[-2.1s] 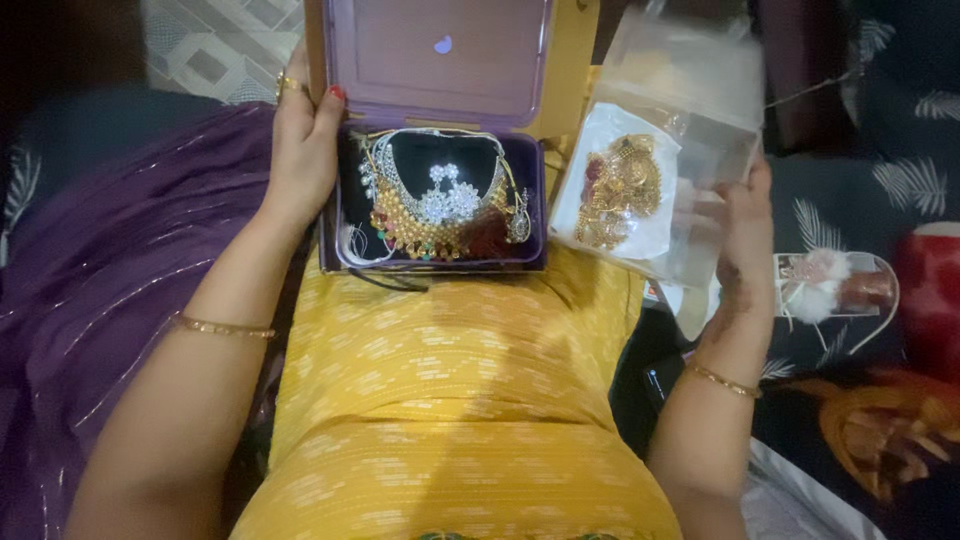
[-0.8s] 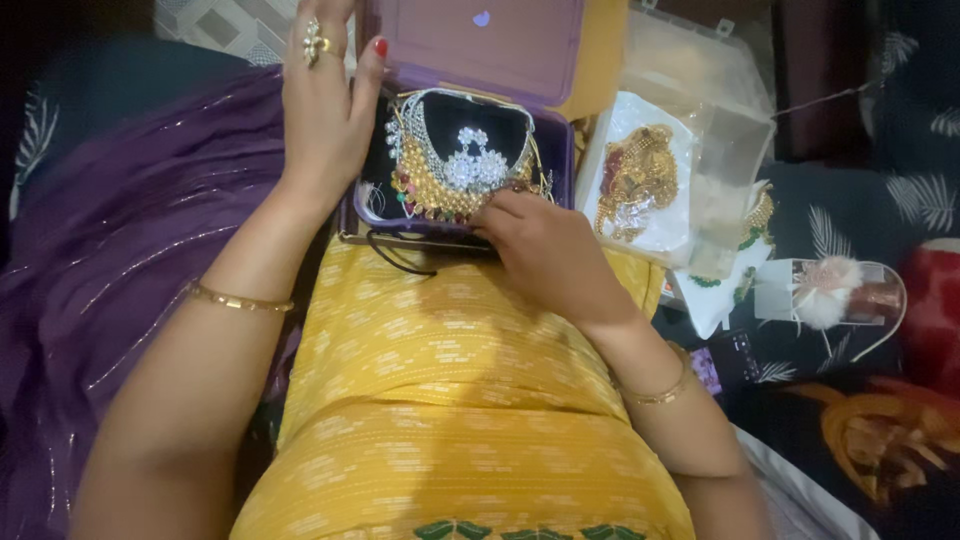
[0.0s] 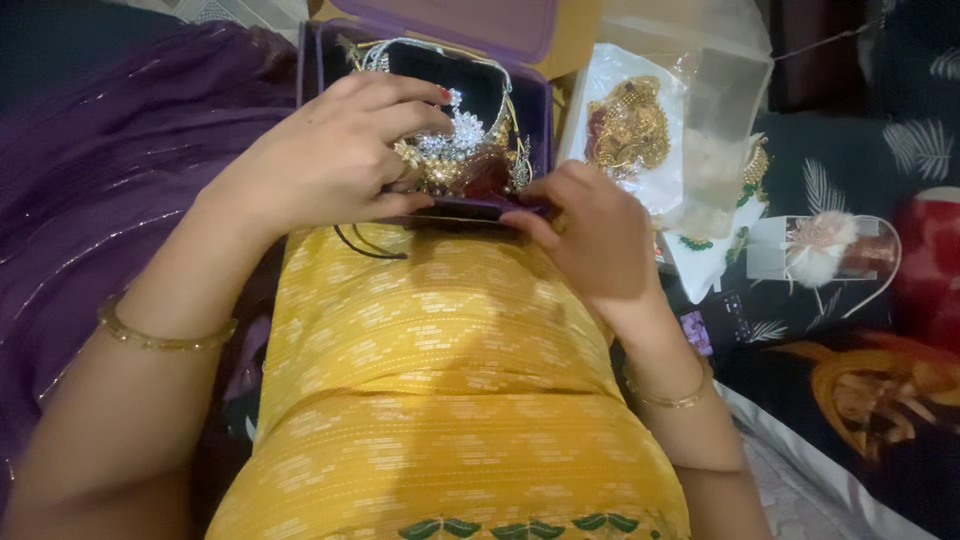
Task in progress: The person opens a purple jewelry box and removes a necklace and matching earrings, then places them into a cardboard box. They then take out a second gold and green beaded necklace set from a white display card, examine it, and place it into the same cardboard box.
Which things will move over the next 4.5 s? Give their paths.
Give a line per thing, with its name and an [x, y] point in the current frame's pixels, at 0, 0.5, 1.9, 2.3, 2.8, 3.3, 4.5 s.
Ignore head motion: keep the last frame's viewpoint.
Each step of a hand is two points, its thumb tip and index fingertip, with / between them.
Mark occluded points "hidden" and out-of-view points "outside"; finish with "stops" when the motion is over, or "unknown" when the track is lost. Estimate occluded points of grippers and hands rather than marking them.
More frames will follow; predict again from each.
purple plastic jewelry box: [432, 120] [434, 116] [437, 109] [445, 102] [450, 90] [453, 89] [453, 106]
dark silver choker with black cord: [398, 234] [398, 234] [452, 221] [461, 223] [559, 191] [587, 216] [588, 226]
left hand: [422, 210]/[387, 186] [420, 206]/[388, 185] [420, 198]/[389, 173] [422, 188]/[393, 167] [436, 194]/[469, 119] [437, 183]/[463, 108] [507, 244]/[541, 124]
right hand: [503, 217]/[528, 196] [505, 220]/[518, 208] [517, 215]/[521, 195] [551, 211]/[559, 194] [609, 122]/[607, 114] [737, 157]/[711, 128] [789, 108]/[734, 103]

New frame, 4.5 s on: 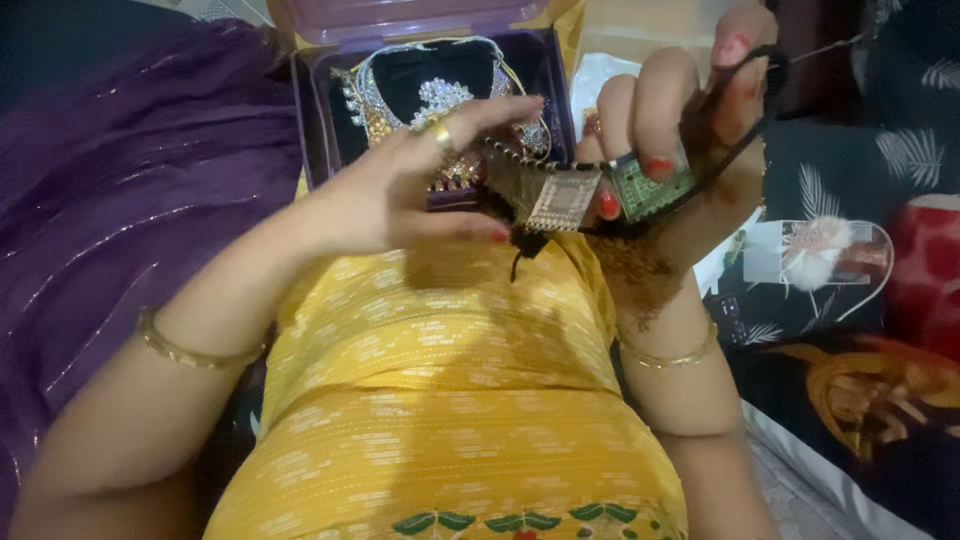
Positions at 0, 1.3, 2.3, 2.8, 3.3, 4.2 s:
dark silver choker with black cord: [578, 195] [484, 31] [490, 130] [477, 147] [472, 147] [461, 151]
left hand: [500, 236]/[532, 117] [521, 317]/[486, 66] [406, 152]/[396, 154] [369, 132]/[372, 123] [254, 40]/[269, 36] [384, 16]/outside
right hand: [769, 97]/[717, 93] [489, 144]/[553, 44] [609, 75]/[581, 106] [584, 86]/[584, 97] [610, 32]/[615, 3] [452, 47]/[447, 18]

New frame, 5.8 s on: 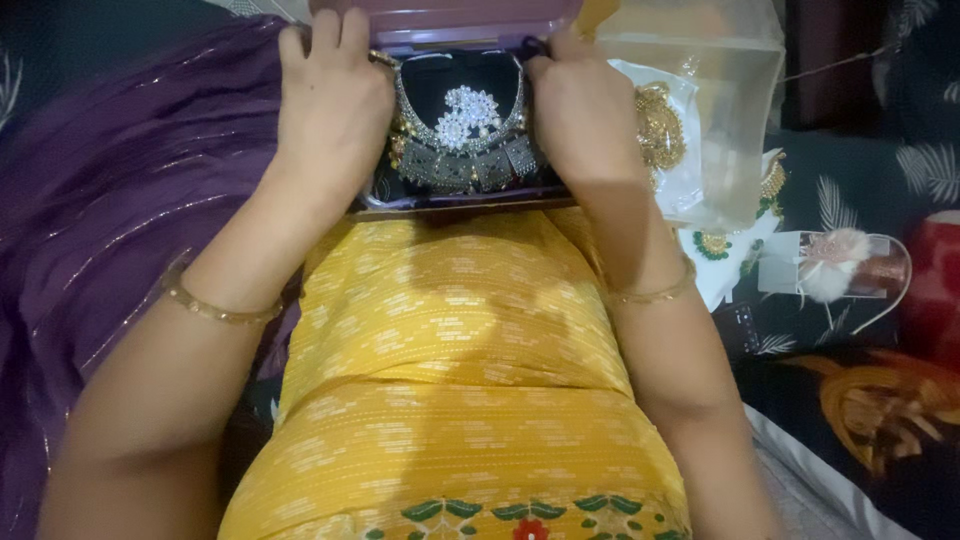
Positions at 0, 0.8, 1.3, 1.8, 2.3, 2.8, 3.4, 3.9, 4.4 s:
purple plastic jewelry box: [462, 120] [465, 120] [465, 122] [469, 117] [473, 111] [524, 71] [530, 46] [522, 47] [489, 30]
left hand: [371, 89]/[362, 86] [352, 93]/[316, 81] [309, 0]/[291, 11] [252, 8]/[244, 9] [268, 2]/[258, 17] [426, 145]/[429, 94] [352, 7]/outside [368, 27]/outside outside
right hand: [544, 81]/[533, 68] [566, 90]/[587, 93] [565, 92]/[583, 100] [591, 63]/[600, 86] [609, 54]/[614, 77] [638, 69]/[646, 24] [649, 64]/[683, 8] [736, 9]/outside [661, 58]/outside

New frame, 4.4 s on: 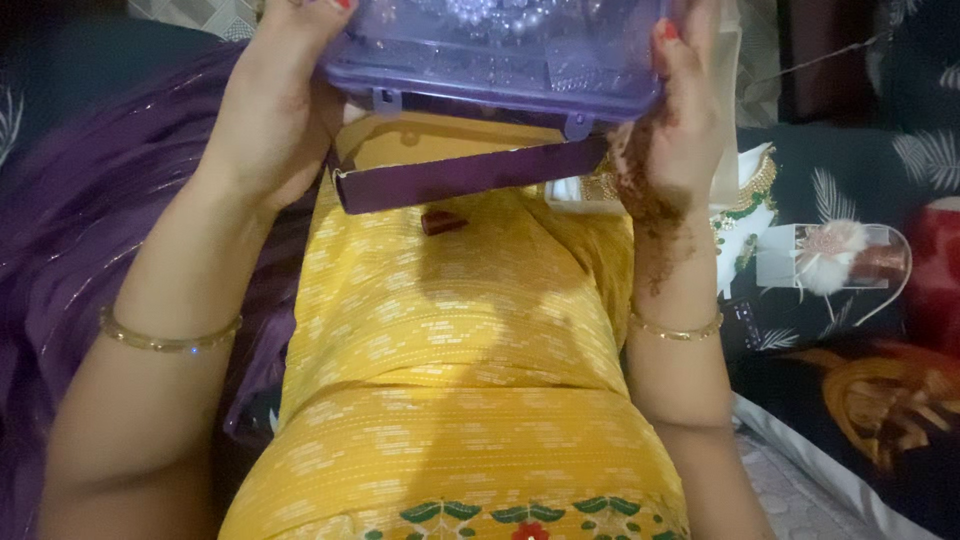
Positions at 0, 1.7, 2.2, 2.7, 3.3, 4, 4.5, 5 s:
purple plastic jewelry box: [495, 30] [758, 29] outside outside outside outside hidden hidden
purple and yellow cardboard box: [462, 141] [462, 141] [444, 100] [444, 115] [443, 113] [438, 101] [465, 87] [462, 78]
clear plastic box with gold jewelry: [638, 162] [638, 162] [638, 162] [638, 162] [638, 162] [638, 162] [694, 50] [674, 86]
left hand: [333, 0]/outside outside [422, 137]/outside [411, 149]/[445, 43] [412, 150]/[447, 55] [393, 96]/outside [385, 89]/outside [376, 62]/outside
right hand: [665, 54]/outside [785, 12]/outside unknown

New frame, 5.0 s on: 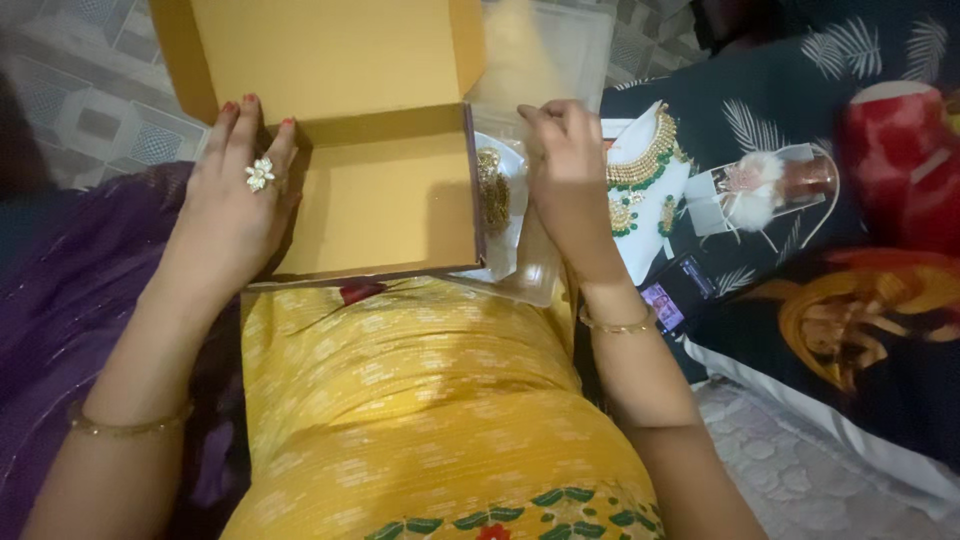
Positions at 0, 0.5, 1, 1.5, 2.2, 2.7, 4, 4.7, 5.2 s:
purple and yellow cardboard box: [367, 187] [340, 172] [332, 177] [303, 170] stops
white card with gold and green necklace: [642, 183] [642, 183] [621, 189] [622, 191] [618, 202] [644, 214] [628, 260] [638, 221] [620, 223]
left hand: [293, 188]/[289, 122] [377, 241]/[376, 200] [440, 244]/[429, 197] [467, 216]/[450, 159] [508, 222]/[507, 220] [537, 237]/[510, 219] [633, 217]/[659, 180] [606, 327]/[667, 318] [532, 308]/[538, 235]
right hand: [546, 146]/[522, 108] [622, 85]/[602, 60] [653, 119]/[624, 100] [644, 137]/[612, 127] [638, 130]/[627, 132] [677, 140]/[671, 147] [722, 188]/[737, 200] [800, 181]/[783, 172] [809, 156]/[795, 139]

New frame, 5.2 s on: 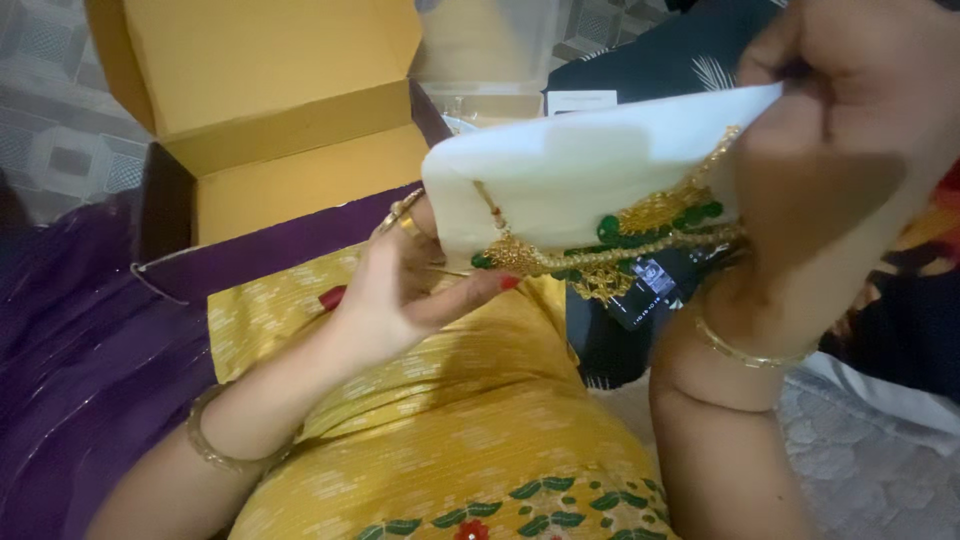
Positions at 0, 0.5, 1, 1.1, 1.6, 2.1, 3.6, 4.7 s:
white card with gold and green necklace: [600, 195] [516, 193] [500, 140] [498, 127] [439, 104] [376, 100] [494, 183] [488, 173]
left hand: [505, 285]/[505, 206] [479, 258]/[477, 203] [443, 217]/[446, 181] [439, 211]/[443, 178] [394, 169]/[415, 138] [334, 128]/[351, 89] [444, 224]/[454, 195] [424, 227]/[424, 198]
right hand: [787, 99]/[770, 81] [778, 93]/[767, 65] [652, 213]/[656, 213] [604, 224]/[611, 228] [552, 232]/[559, 208] [618, 249]/[643, 219] [661, 213]/[658, 199] [666, 242]/[688, 229]

